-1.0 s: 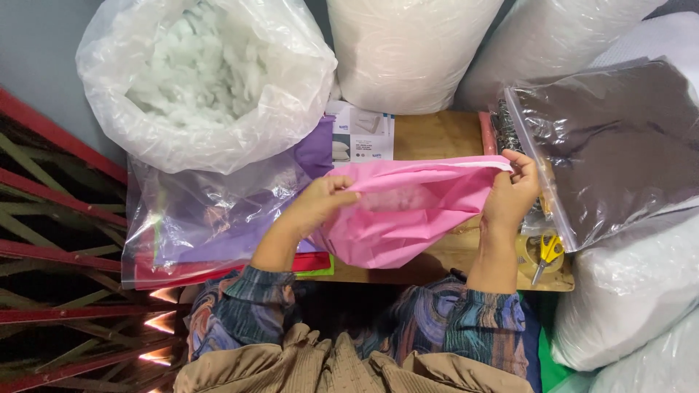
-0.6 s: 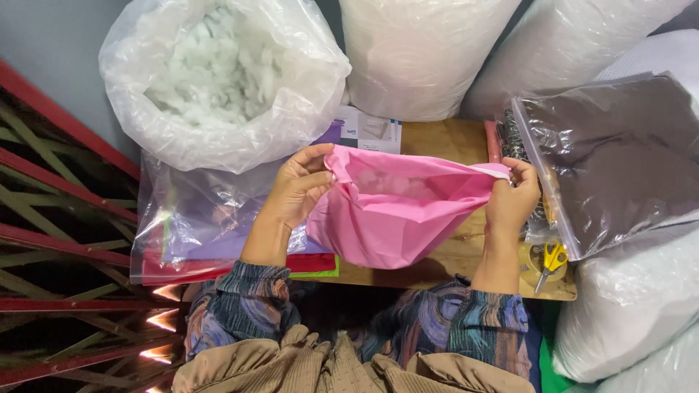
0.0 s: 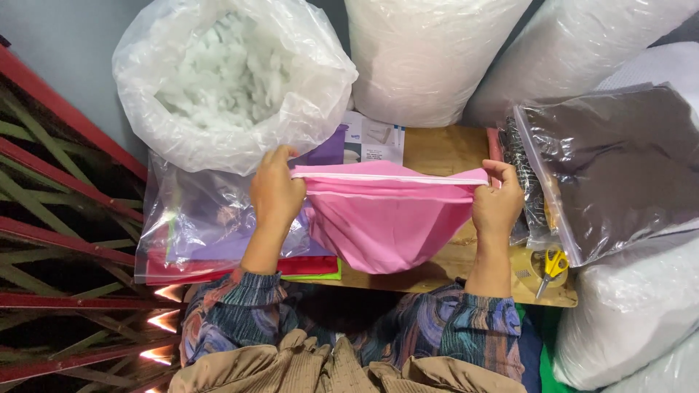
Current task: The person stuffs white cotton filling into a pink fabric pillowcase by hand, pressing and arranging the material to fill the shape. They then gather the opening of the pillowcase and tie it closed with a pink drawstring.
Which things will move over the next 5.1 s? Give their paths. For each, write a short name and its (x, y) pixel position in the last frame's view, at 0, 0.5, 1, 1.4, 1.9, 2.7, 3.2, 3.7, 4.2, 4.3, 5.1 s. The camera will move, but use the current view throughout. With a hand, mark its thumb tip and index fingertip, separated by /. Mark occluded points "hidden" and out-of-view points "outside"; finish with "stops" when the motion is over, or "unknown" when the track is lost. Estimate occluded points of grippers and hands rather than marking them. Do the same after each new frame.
pink fabric pillowcase: (389, 216) (382, 219) (365, 216) stops
left hand: (290, 179)/(296, 158) (342, 200)/(345, 171) (402, 208)/(403, 195) (399, 201)/(394, 189) (405, 201)/(406, 186) (395, 195)/(394, 195) (396, 199)/(398, 193) (389, 192)/(389, 184) (392, 194)/(390, 187) (392, 194)/(389, 187) (392, 202)/(385, 180)
right hand: (483, 183)/(482, 167) (444, 193)/(456, 163) (411, 196)/(417, 170) (413, 192)/(423, 177) (409, 200)/(409, 189) (402, 200)/(403, 189) (410, 195)/(408, 190) (401, 199)/(401, 192) (403, 197)/(402, 190) (402, 198)/(402, 191) (408, 190)/(408, 187)

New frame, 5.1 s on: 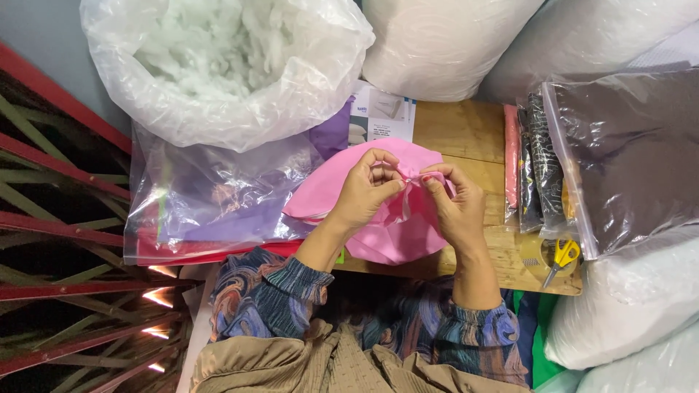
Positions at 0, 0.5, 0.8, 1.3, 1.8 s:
pink fabric pillowcase: (378, 200) (395, 200) (400, 200) stops
left hand: (403, 186)/(397, 162) (366, 178)/(366, 157) (347, 176)/(346, 157) (308, 173)/(313, 157) (286, 163)/(289, 148)
right hand: (423, 175)/(423, 171) (493, 153)/(492, 154) (510, 151)/(509, 153) (529, 155)/(531, 159) (540, 154)/(541, 156)

